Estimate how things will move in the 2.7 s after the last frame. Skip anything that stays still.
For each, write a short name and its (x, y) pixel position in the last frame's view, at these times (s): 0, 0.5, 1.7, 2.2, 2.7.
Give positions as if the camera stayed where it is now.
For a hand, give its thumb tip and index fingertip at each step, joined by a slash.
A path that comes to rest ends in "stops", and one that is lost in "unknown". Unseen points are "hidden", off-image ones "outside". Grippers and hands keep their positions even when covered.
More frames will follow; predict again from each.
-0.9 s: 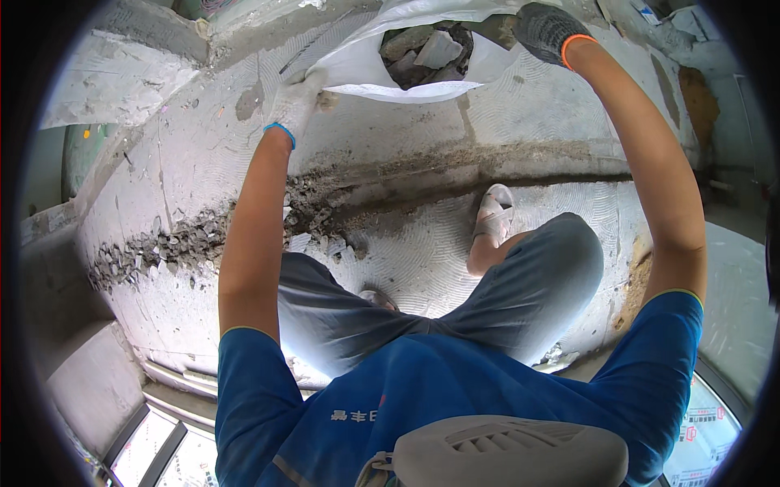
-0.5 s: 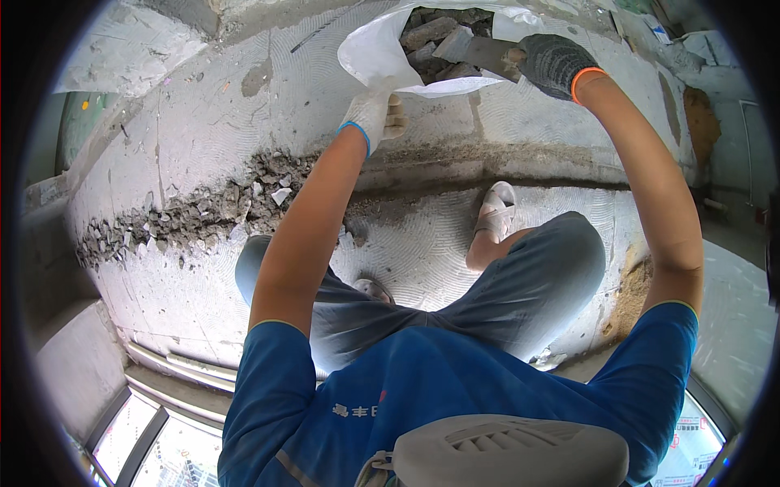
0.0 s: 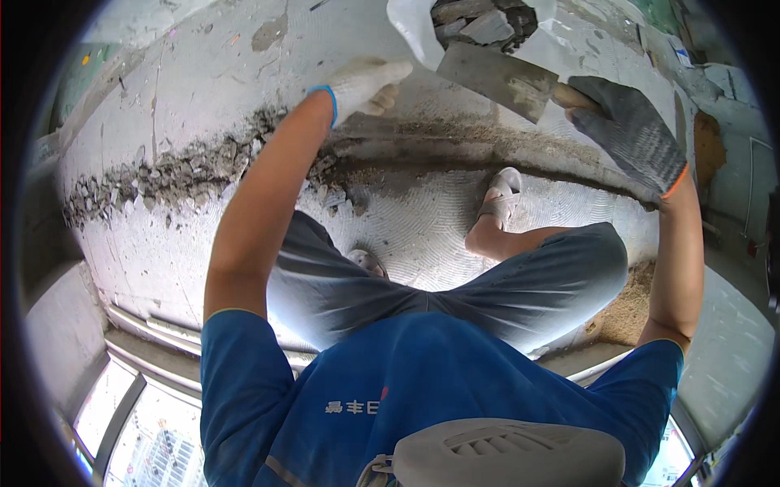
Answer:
metal trowel with wooden handle: (514, 85) (427, 152) (376, 156) (518, 108) (532, 80)
left hand: (402, 65)/(390, 77) (195, 108)/(207, 103) (197, 109)/(211, 98) (243, 69)/(254, 63) (231, 91)/(252, 77)
right hand: (577, 112)/(575, 86) (447, 161)/(448, 150) (409, 166)/(407, 148) (583, 146)/(573, 134) (603, 70)/(589, 87)

